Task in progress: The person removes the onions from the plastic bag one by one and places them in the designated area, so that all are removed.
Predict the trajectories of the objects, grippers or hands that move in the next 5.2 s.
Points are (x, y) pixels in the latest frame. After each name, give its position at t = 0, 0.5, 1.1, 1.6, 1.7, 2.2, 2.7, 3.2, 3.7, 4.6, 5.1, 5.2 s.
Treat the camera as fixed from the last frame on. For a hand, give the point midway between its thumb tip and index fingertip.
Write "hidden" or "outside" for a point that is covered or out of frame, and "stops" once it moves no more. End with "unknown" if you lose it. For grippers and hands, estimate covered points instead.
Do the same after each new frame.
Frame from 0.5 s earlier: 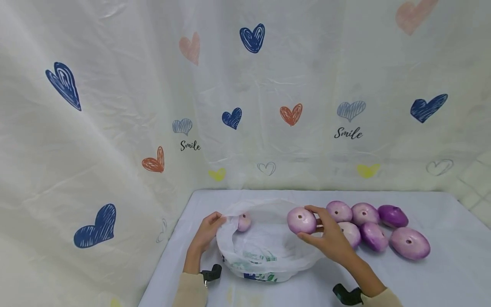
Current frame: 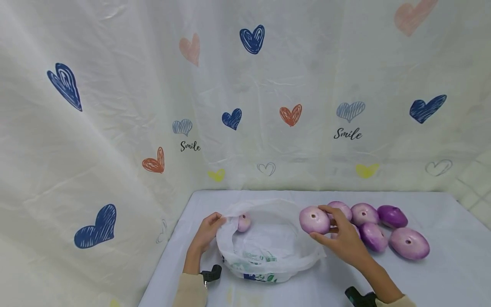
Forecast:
purple onion: (315, 221) (328, 222) (345, 229) (359, 236) (361, 238) (366, 248) (369, 254) (372, 259) (371, 259) (366, 261) stops
right hand: (322, 221) (336, 222) (354, 228) (369, 236) (371, 238) (375, 246) (378, 254) (381, 260) (381, 260) (383, 254) (370, 232) (353, 228)

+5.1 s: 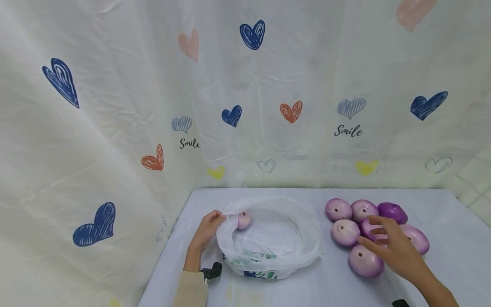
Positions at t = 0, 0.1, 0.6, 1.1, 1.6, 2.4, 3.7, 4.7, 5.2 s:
purple onion: (242, 220) (242, 220) (242, 220) (242, 220) (244, 220) (246, 219) (269, 224) (299, 228) (322, 229)
right hand: (370, 229) (354, 226) (289, 223) (259, 225) (250, 218) (249, 216) (275, 224) (307, 228) (332, 229)

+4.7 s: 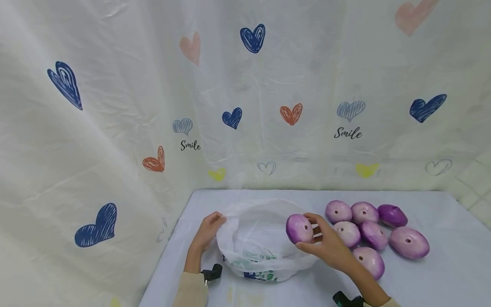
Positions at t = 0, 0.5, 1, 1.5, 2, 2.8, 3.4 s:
purple onion: (299, 229) (323, 231) (353, 236) (380, 243) (397, 251) (403, 264) (402, 262)
right hand: (307, 230) (332, 231) (362, 237) (393, 244) (410, 251) (415, 266) (412, 264)

